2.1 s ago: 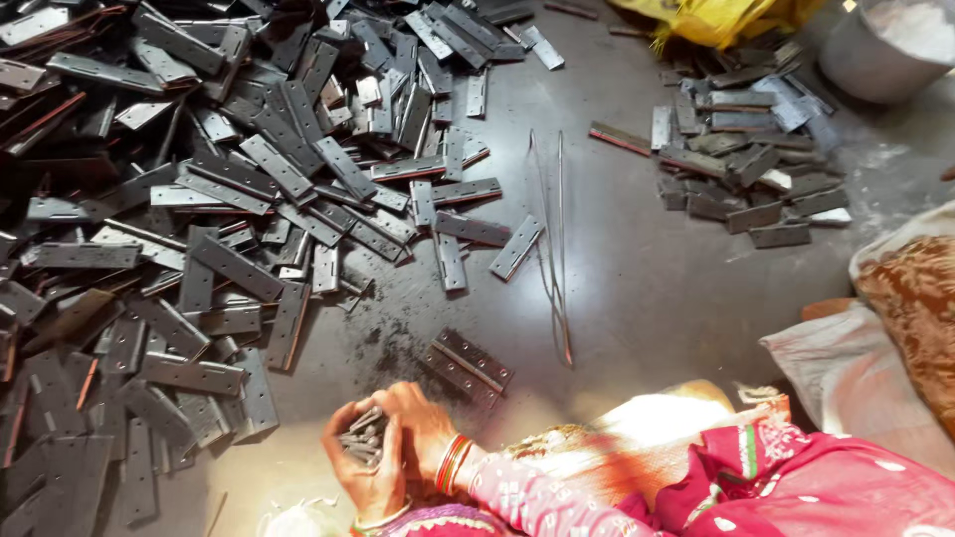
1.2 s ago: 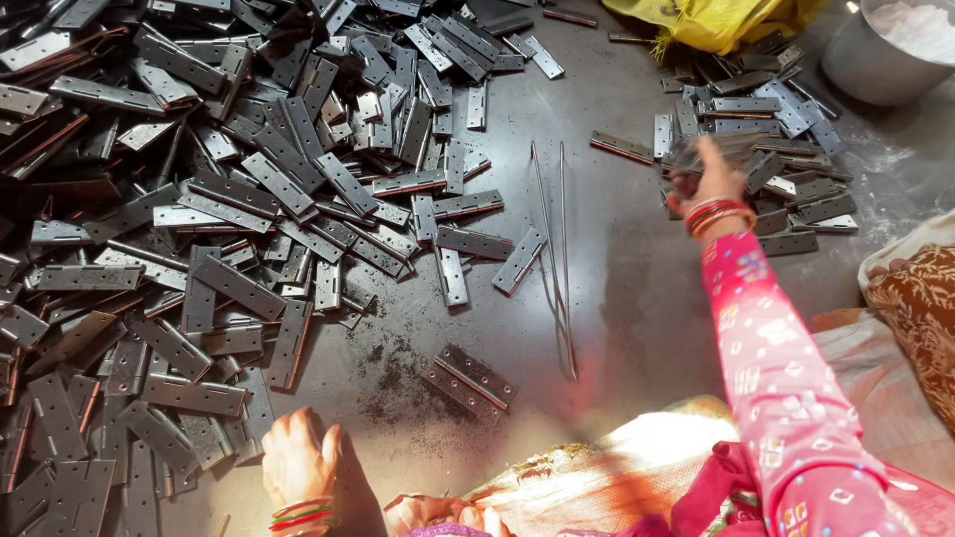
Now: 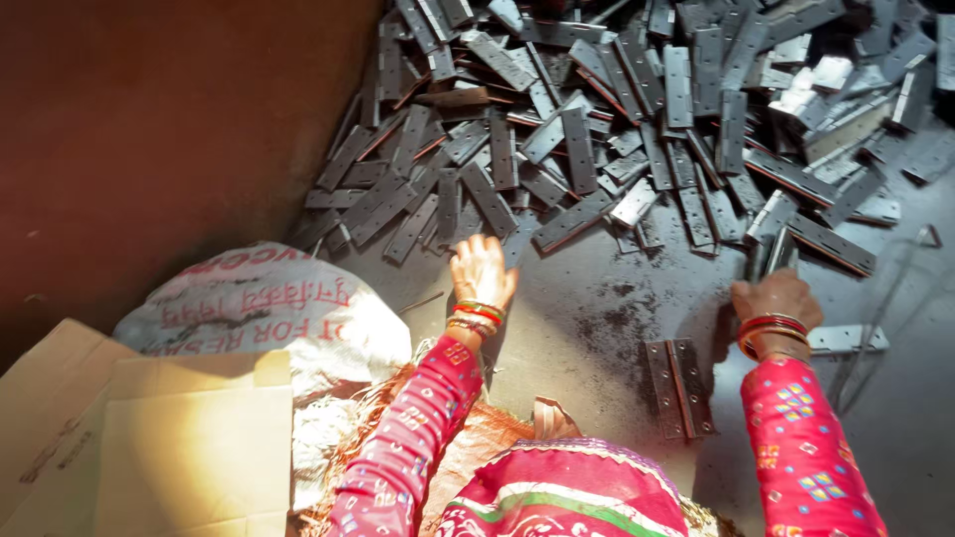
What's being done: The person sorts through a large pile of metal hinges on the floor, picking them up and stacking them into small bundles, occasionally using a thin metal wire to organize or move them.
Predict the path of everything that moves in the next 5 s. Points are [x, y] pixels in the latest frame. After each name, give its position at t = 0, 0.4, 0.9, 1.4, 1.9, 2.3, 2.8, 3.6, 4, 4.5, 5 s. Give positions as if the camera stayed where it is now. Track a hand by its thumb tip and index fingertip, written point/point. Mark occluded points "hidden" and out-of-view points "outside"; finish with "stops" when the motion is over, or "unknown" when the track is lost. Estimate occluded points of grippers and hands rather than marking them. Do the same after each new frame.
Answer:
bundle of folded metal hinges: [771, 261] [769, 264] [549, 130] [551, 198] [561, 253] [539, 256] [525, 269] [549, 279] [541, 295] [568, 325] outside
left hand: [512, 271]/[491, 251] [489, 193]/[435, 185] [494, 204]/[449, 184] [512, 233]/[456, 190] [484, 250]/[463, 223] [502, 265]/[483, 239] [513, 295]/[516, 270] [550, 311]/[553, 265] [539, 334]/[537, 257] [585, 330]/[569, 295] [523, 315]/[506, 279]
right hand: [736, 281]/[776, 287] [754, 279]/[783, 294] [546, 152]/[570, 150] [545, 222]/[576, 197] [541, 269]/[589, 265] [523, 269]/[557, 274] [526, 288]/[533, 276] [545, 306]/[552, 278] [543, 331]/[553, 268] [595, 312]/[573, 303] outside

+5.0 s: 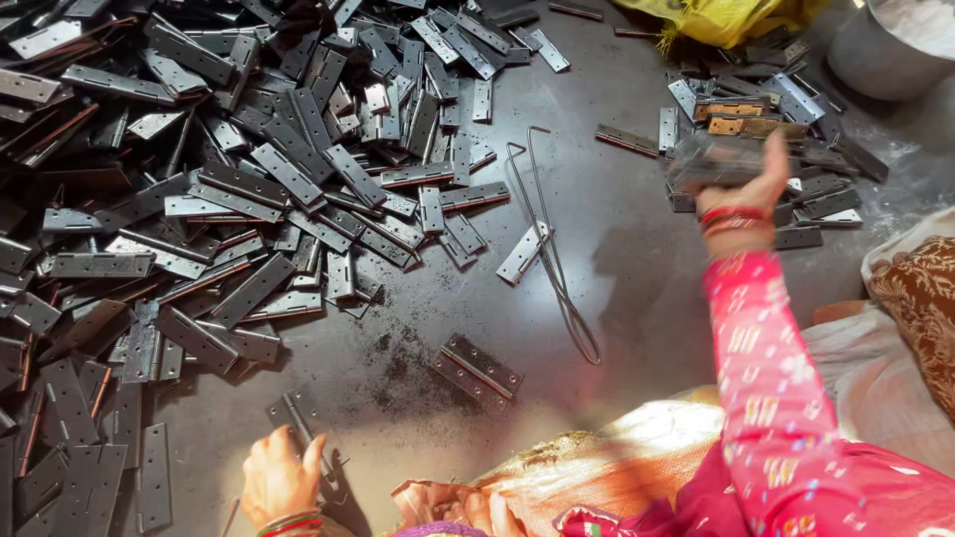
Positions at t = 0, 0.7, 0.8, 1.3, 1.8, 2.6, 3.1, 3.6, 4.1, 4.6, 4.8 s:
dark open hinge: [476, 373] [477, 366] [474, 368] [473, 366] [479, 332] [392, 379] [415, 383] hidden hidden hidden hidden
steel butt hinge: [300, 433] [298, 432] [272, 429] [268, 441] [272, 435] [339, 420] [390, 369] hidden hidden hidden hidden
folded steel hinge: [154, 476] [154, 476] [154, 476] [154, 476] [154, 476] [154, 476] [154, 476] [154, 476] [165, 430] [203, 406] [201, 400]
left hand: [329, 434]/[289, 423] [282, 436]/[286, 424] [250, 439]/[268, 415] [265, 426]/[278, 419] [274, 425]/[286, 417] [325, 405]/[355, 395] [390, 373]/[392, 378] [391, 398]/[377, 392] [155, 443]/[136, 448] [216, 421]/[183, 437] [226, 415]/[190, 429]
right hand: [770, 137]/[734, 132] [493, 359]/[505, 352] [487, 360]/[502, 352] [494, 387]/[513, 362] [475, 337]/[469, 332] [420, 391]/[412, 370] [396, 403]/[385, 390] [422, 400]/[409, 385] [399, 416]/[393, 408] [400, 406]/[396, 402] [399, 404]/[394, 398]

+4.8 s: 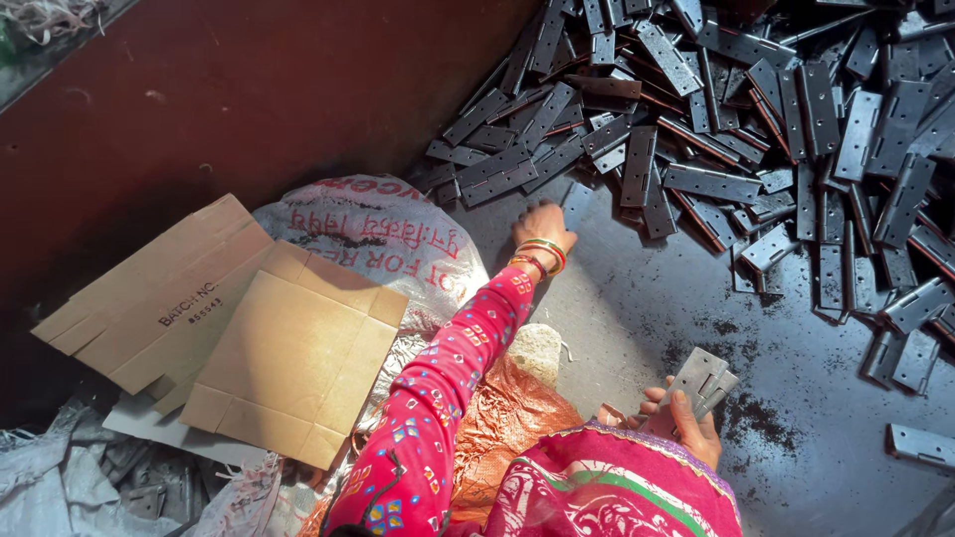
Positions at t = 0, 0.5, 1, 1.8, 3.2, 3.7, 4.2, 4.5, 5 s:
bundle of folded metal hinges: [697, 386] [708, 393] [703, 390] [707, 410] [697, 411] [698, 415] [714, 418] stops
folded steel hinge: [567, 209] [585, 222] [582, 204] [701, 396] hidden hidden hidden hidden hidden
folded steel hinge: [639, 166] [639, 166] [639, 166] [639, 166] [639, 166] [663, 207] hidden hidden hidden
folded steel hinge: hidden [655, 208] [655, 208] [655, 208] [664, 273] hidden hidden hidden hidden
copper-edged folded hinge: [704, 219] [704, 219] [704, 219] [704, 219] [704, 219] [704, 219] [704, 219] [709, 252] [693, 282]
left hand: [571, 236]/[547, 217] [578, 239]/[562, 232] [569, 217]/[565, 198] [708, 340]/[691, 341] [663, 288]/[656, 280] [669, 226]/[676, 216] [740, 211]/[739, 182] [715, 226]/[725, 218] [675, 295]/[677, 279]
right hand: [681, 395]/[674, 382] [685, 401]/[681, 386] [677, 399]/[676, 385] [710, 400]/[689, 389] [718, 401]/[699, 393] [702, 406]/[672, 406] [711, 404]/[684, 405] [709, 405]/[682, 407] [714, 409]/[690, 405]

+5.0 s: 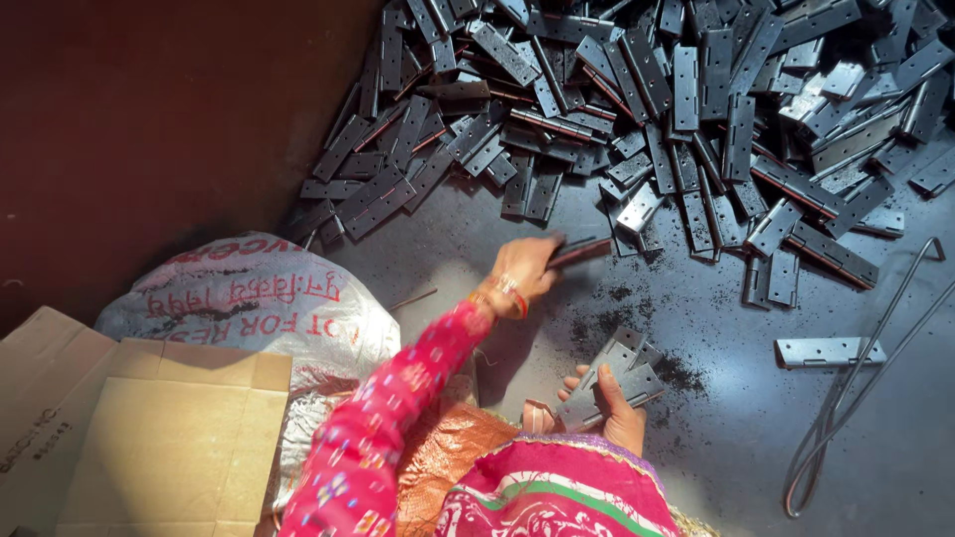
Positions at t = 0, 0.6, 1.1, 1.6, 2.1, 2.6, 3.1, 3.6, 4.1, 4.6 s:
bundle of folded metal hinges: [612, 382] [567, 331] [551, 340] [577, 325] [603, 359] [591, 362] [578, 356] stops
folded steel hinge: hidden hidden [364, 208] [364, 208] [364, 208] [364, 208] [366, 192] [503, 252] hidden hidden
folded steel hinge: hidden hidden hidden hidden hidden hidden hidden [353, 200] [345, 207] [429, 238]
left hand: [557, 270]/[555, 254] [547, 363]/[547, 295] [530, 357]/[535, 311] [561, 368]/[551, 340] [416, 214]/[411, 207] [336, 194]/[336, 196] [386, 208]/[382, 187] [476, 257]/[474, 241] [401, 192]/[397, 185] [430, 219]/[433, 216]
right hand: [607, 370]/[592, 370] [542, 369]/[552, 345] [540, 358]/[556, 315] [565, 337]/[561, 317] [606, 347]/[590, 338] [588, 350]/[578, 340] [572, 341]/[565, 337] [590, 346]/[568, 341] [589, 357]/[576, 334] [580, 351]/[567, 333]

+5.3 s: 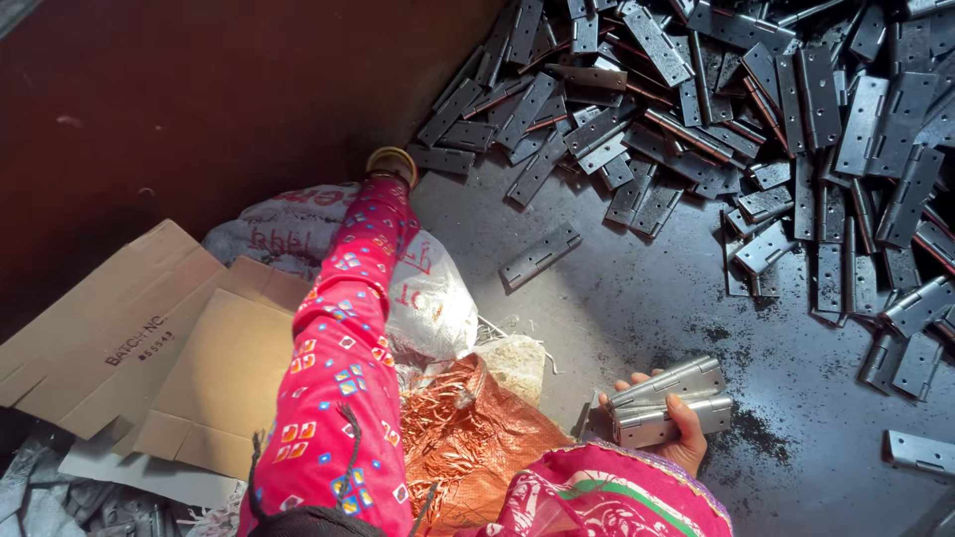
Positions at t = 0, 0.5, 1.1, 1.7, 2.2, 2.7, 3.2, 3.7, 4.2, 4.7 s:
bundle of folded metal hinges: [671, 404] [667, 399] [665, 396] [668, 401] [670, 403] [681, 416] [674, 416] [669, 418] [789, 530] outside
folded steel hinge: [540, 257] [540, 257] [540, 257] [540, 257] [567, 279] hidden hidden hidden hidden hidden
small stack of hinges: hidden hidden [456, 156] [469, 150] [568, 271] [575, 281] [574, 240] [600, 292] hidden hidden
left hand: [415, 179]/[414, 178] [445, 132]/[443, 117] [464, 173]/[461, 142] [472, 169]/[473, 131] [574, 293]/[564, 240] [584, 299]/[564, 268] [600, 251]/[584, 222] [629, 289]/[625, 280] outside/[860, 516] [599, 479]/[607, 450]
right hand: [676, 400]/[660, 375] [673, 395]/[657, 373] [670, 394]/[655, 373] [672, 396]/[655, 374] [670, 399]/[658, 377] [682, 411]/[669, 388] [675, 410]/[661, 386] [678, 414]/[652, 389] outside/[775, 469] outside

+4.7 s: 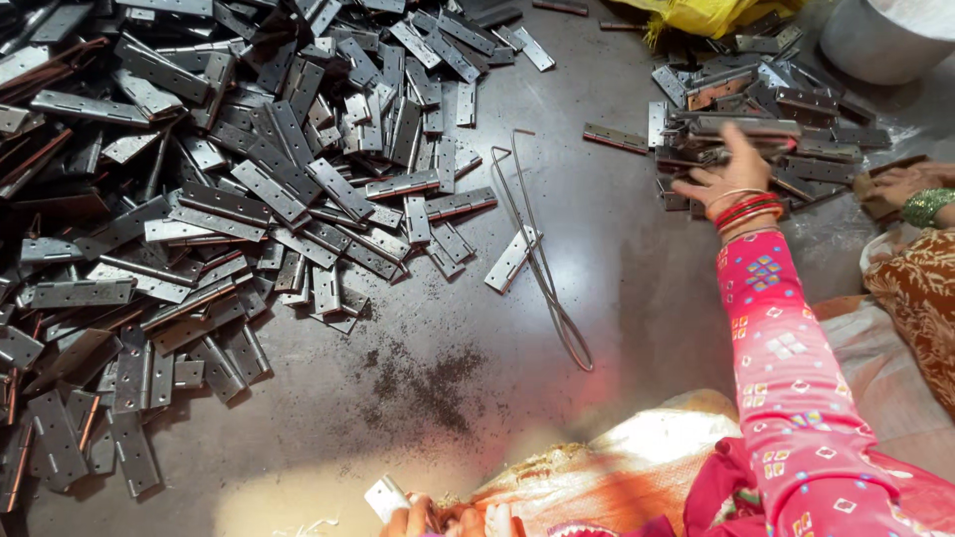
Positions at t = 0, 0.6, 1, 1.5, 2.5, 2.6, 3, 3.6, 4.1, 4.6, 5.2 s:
bent wire hook tool: [533, 251] [540, 230] [551, 218] [454, 245] [312, 225] [341, 270] [405, 318] [410, 346] [430, 286] [521, 291] [565, 220]
silver folded hinge: [389, 503] [423, 499] [424, 465] [356, 480] [348, 470] [351, 470] [360, 471] [358, 477] [358, 480] [372, 474] [390, 312]
loose cluster of hinges: hidden hidden hidden [382, 213] [377, 223] [377, 242] [379, 288] [407, 299] [423, 295] [439, 312] [439, 312]
left hand: [445, 486]/[428, 463] [433, 512]/[409, 490] [422, 487]/[410, 470] [348, 480]/[381, 464] [354, 469]/[358, 461] [357, 469]/[362, 460] [366, 469]/[371, 458] [362, 472]/[367, 462] [362, 479]/[367, 468] [383, 464]/[380, 457] [405, 325]/[390, 323]
right hand: [729, 124]/[713, 130] [567, 301]/[578, 293] [551, 264]/[560, 255] [451, 283]/[460, 263] [344, 280]/[346, 253] [377, 325]/[377, 295] [448, 372]/[441, 336] [478, 419]/[475, 384] [467, 350]/[472, 322] [531, 337]/[534, 302] [505, 290]/[526, 268]

